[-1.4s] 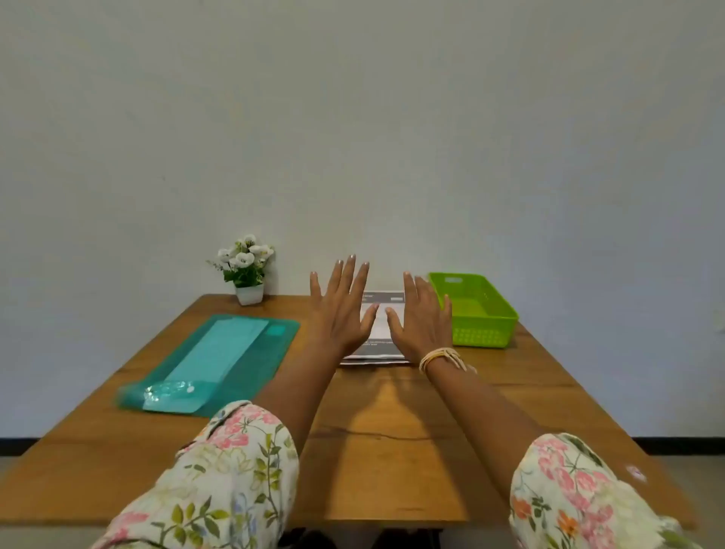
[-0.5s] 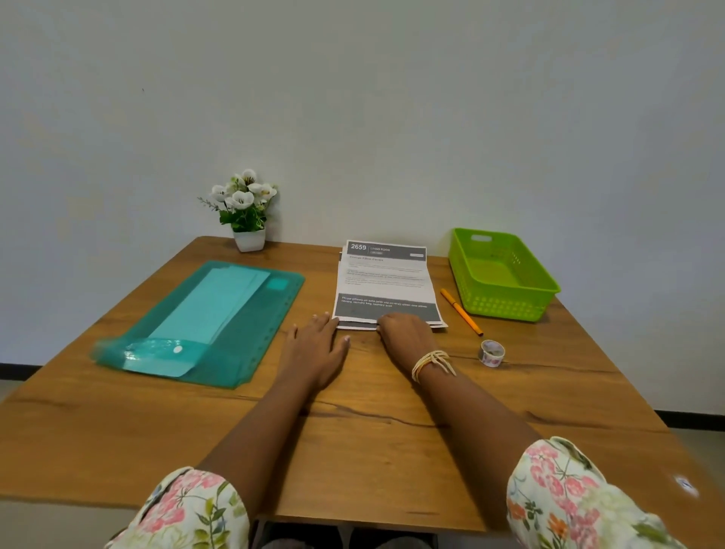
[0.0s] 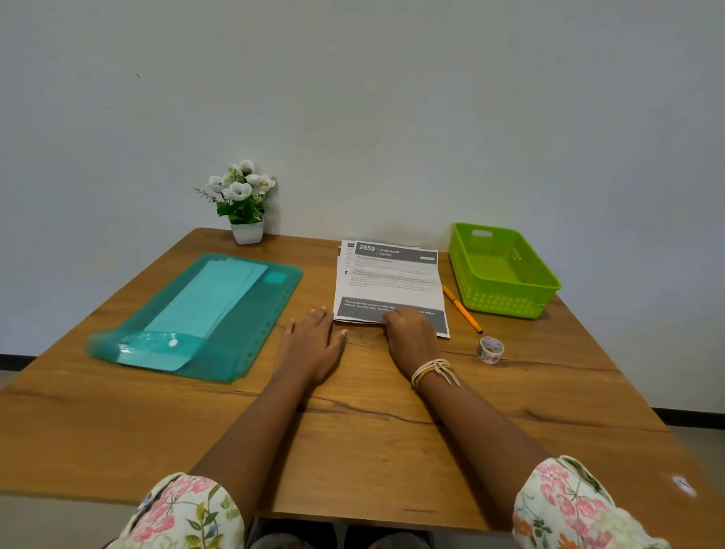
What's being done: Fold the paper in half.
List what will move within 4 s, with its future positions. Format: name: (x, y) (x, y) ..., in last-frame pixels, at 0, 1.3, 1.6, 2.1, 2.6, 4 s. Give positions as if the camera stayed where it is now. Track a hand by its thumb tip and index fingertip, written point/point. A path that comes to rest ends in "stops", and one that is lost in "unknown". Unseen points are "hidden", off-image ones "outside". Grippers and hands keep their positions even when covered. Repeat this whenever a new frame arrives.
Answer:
printed paper sheet: (392, 284) (385, 384) (385, 381) (391, 380) (403, 375) (392, 386)
left hand: (343, 327)/(331, 306) (293, 346)/(292, 327) (295, 349)/(297, 335) (291, 342)/(297, 324) (347, 370)/(340, 345) (365, 365)/(370, 357)
right hand: (393, 325)/(386, 323) (489, 392)/(472, 403) (429, 367)/(416, 358) (366, 382)/(377, 354) (374, 376)/(370, 362) (385, 369)/(389, 346)

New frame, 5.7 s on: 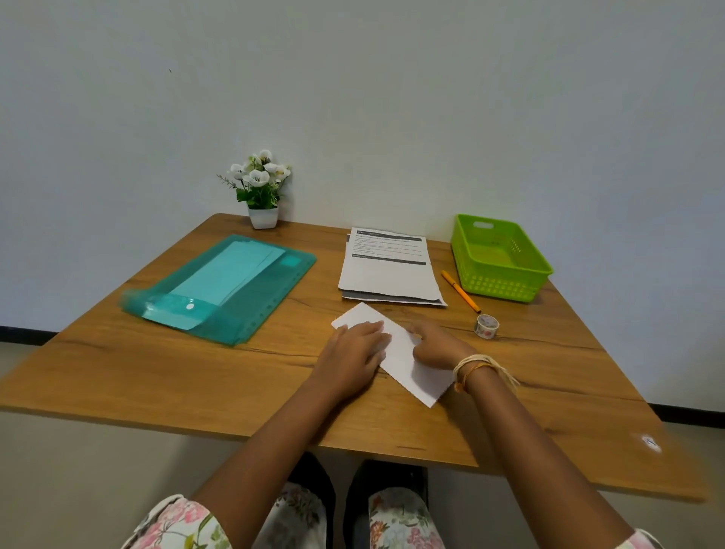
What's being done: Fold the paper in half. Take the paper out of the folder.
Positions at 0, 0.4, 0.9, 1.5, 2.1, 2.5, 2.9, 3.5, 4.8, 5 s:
printed paper sheet: (397, 353) (383, 343) (377, 343) (396, 332) (355, 315) stops
teal plastic folder: (223, 289) (223, 289) (223, 289) (223, 289) (223, 289) (230, 276) (255, 278) (235, 290) (224, 290) (220, 288)
left hand: (384, 348)/(389, 328) (378, 348)/(377, 320) (341, 341)/(340, 313) (343, 340)/(338, 310) (246, 330)/(235, 303) (256, 334)/(245, 308) (262, 329)/(268, 314) (219, 313)/(236, 314) (217, 314)/(218, 309) (224, 318)/(225, 311)
right hand: (416, 348)/(402, 329) (391, 344)/(386, 317) (411, 347)/(419, 323) (384, 345)/(386, 320) (290, 330)/(294, 308) (252, 309)/(265, 297) (253, 310)/(264, 302) (268, 324)/(277, 321) (265, 318)/(273, 324) (275, 324)/(278, 327)

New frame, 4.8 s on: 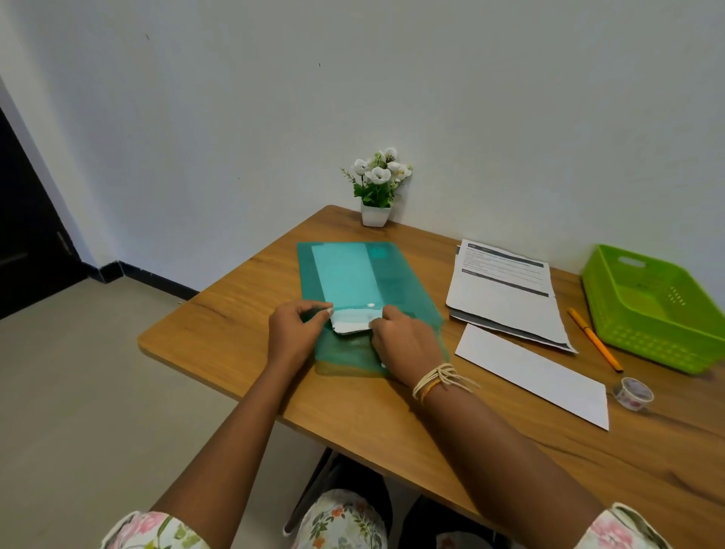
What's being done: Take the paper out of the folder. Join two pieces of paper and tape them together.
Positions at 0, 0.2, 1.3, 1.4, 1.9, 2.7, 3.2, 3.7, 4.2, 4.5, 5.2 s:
printed paper sheet: (532, 374) (532, 374) (532, 374) (532, 374) (532, 374) (532, 374) (532, 374) (563, 377) (571, 411) (568, 414) (534, 401)
teal plastic folder: (362, 297) (363, 295) (362, 287) (363, 275) stops
white envelope: (356, 318) (363, 322) (459, 264) (455, 278) (421, 306) (384, 307) (388, 301) (401, 304) stops
left hand: (328, 309)/(329, 304) (333, 313)/(335, 306) (349, 319)/(336, 294) (352, 326)/(348, 295) (340, 318)/(334, 297) (370, 328)/(363, 300) (367, 316)/(374, 292) (438, 359)/(430, 324) (431, 352)/(423, 326) (424, 346)/(422, 335) (427, 341)/(422, 331)
right hand: (373, 323)/(378, 330) (382, 331)/(383, 335) (543, 260)/(554, 245) (526, 294)/(544, 272) (470, 339)/(483, 329) (438, 352)/(447, 350) (425, 348)/(428, 333) (492, 352)/(509, 328) (491, 364)/(514, 361) (505, 346)/(502, 360) (456, 349)/(456, 352)

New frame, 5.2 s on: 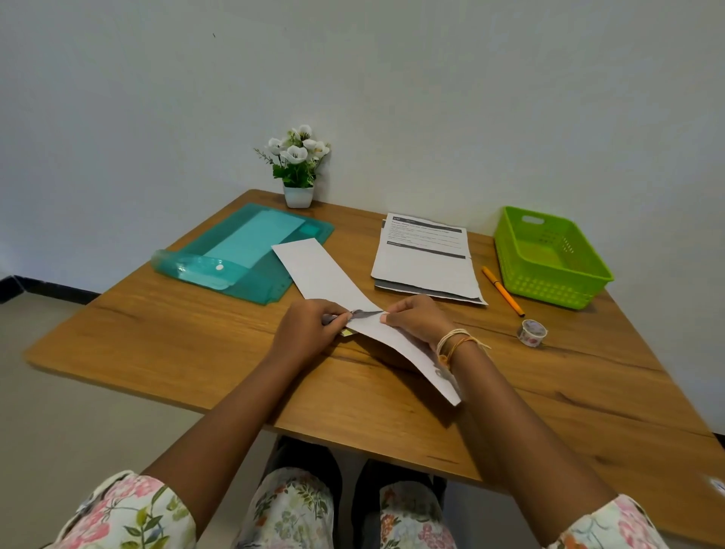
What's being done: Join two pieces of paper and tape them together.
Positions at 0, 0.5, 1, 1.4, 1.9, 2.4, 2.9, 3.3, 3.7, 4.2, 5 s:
printed paper sheet: (408, 345) (383, 344) (365, 331) (350, 325) hidden hidden hidden hidden hidden hidden hidden
white envelope: (323, 281) (316, 279) (323, 278) (331, 277) (333, 280) (339, 283) (344, 285) (344, 282) (345, 289) (340, 272) (391, 307)
left hand: (349, 312)/(345, 303) (344, 310)/(341, 303) (345, 313)/(343, 307) (340, 309)/(337, 299) (341, 309)/(340, 300) (346, 310)/(348, 304) (361, 338)/(357, 320) (352, 335)/(362, 319) (348, 341)/(359, 319) (346, 328)/(342, 294) (319, 293)/(326, 293)
right hand: (378, 316)/(378, 319) (399, 344)/(412, 344) (368, 309)/(373, 311) (374, 337)/(368, 316) (367, 315)/(375, 305) (374, 330)/(368, 319) (379, 326)/(379, 325) (361, 337)/(360, 334) (380, 326)/(385, 329) (350, 301)/(353, 304) (461, 301)/(462, 289)

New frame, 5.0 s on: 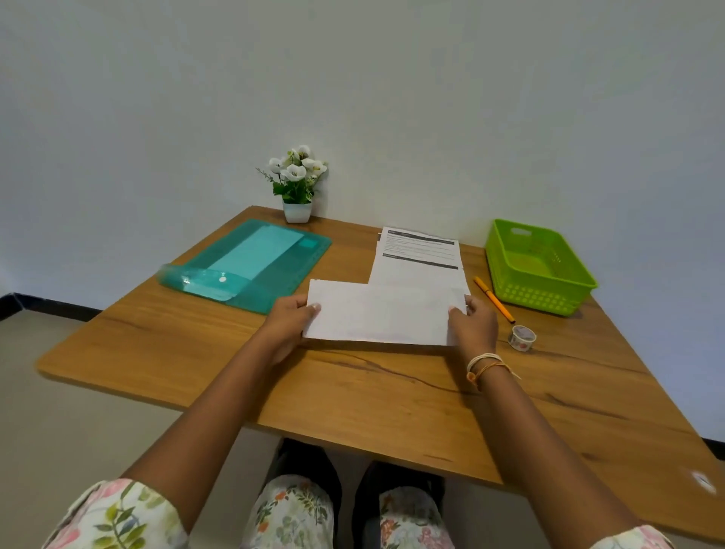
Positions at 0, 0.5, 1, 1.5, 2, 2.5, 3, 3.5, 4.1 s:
white envelope: (386, 314) (413, 334) (411, 326) stops
small roll of stamp tape: (521, 337) (521, 337) (520, 336) (420, 326) (411, 320) (413, 327) (414, 327) (400, 325) (372, 283)
small teal stamp sticker: hidden hidden hidden hidden hidden hidden (418, 328) (430, 311) (438, 329)
left hand: (319, 303)/(325, 303) (333, 301)/(332, 312) (347, 311)/(330, 303) (420, 335)/(426, 310) (406, 324)/(400, 299) (422, 341)/(419, 297) (418, 342)/(422, 301) (414, 334)/(403, 290) (373, 287)/(378, 271)
right hand: (453, 308)/(455, 297) (471, 339)/(476, 330) (510, 339)/(518, 329) (430, 328)/(422, 319) (425, 340)/(418, 327) (424, 326)/(424, 319) (426, 325)/(425, 322) (437, 312)/(433, 313) (445, 329)/(446, 331)

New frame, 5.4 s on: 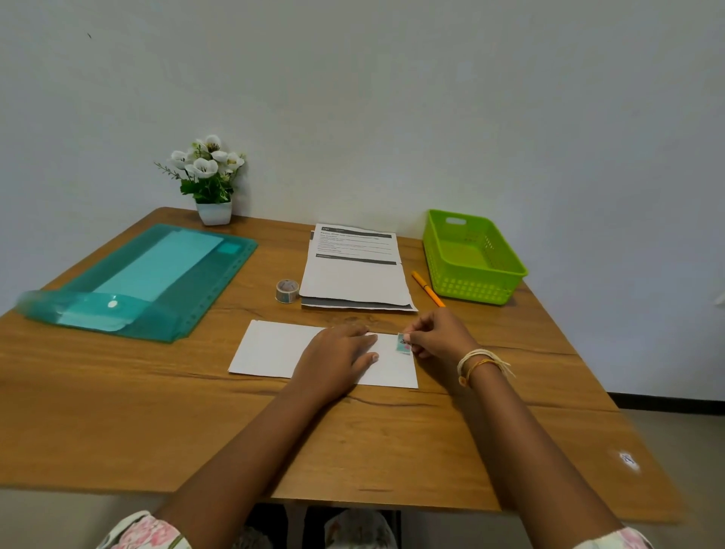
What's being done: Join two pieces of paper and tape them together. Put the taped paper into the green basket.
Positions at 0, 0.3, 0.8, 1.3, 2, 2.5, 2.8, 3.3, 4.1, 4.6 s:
white envelope: (323, 353) (323, 353) (323, 353) (323, 353) (323, 353) (313, 374) (316, 384) (333, 388) (422, 291) (497, 233)
small teal stamp sticker: (403, 343) (403, 343) (403, 343) (399, 341) (399, 341) (392, 336) (381, 329) (357, 298) (395, 229) (457, 200)
left hand: (378, 350)/(377, 327) (376, 350)/(376, 327) (377, 350)/(375, 326) (377, 352)/(372, 324) (378, 352)/(369, 323) (377, 367)/(354, 323) (370, 365)/(334, 332) (349, 320)/(332, 310) (397, 273)/(374, 291) (454, 273)/(451, 275)
right hand: (404, 335)/(404, 338) (401, 337)/(404, 340) (405, 337)/(403, 337) (390, 350)/(406, 323) (392, 347)/(401, 329) (393, 343)/(397, 325) (389, 336)/(394, 311) (384, 341)/(398, 319) (427, 306)/(423, 298) (481, 266)/(477, 264)

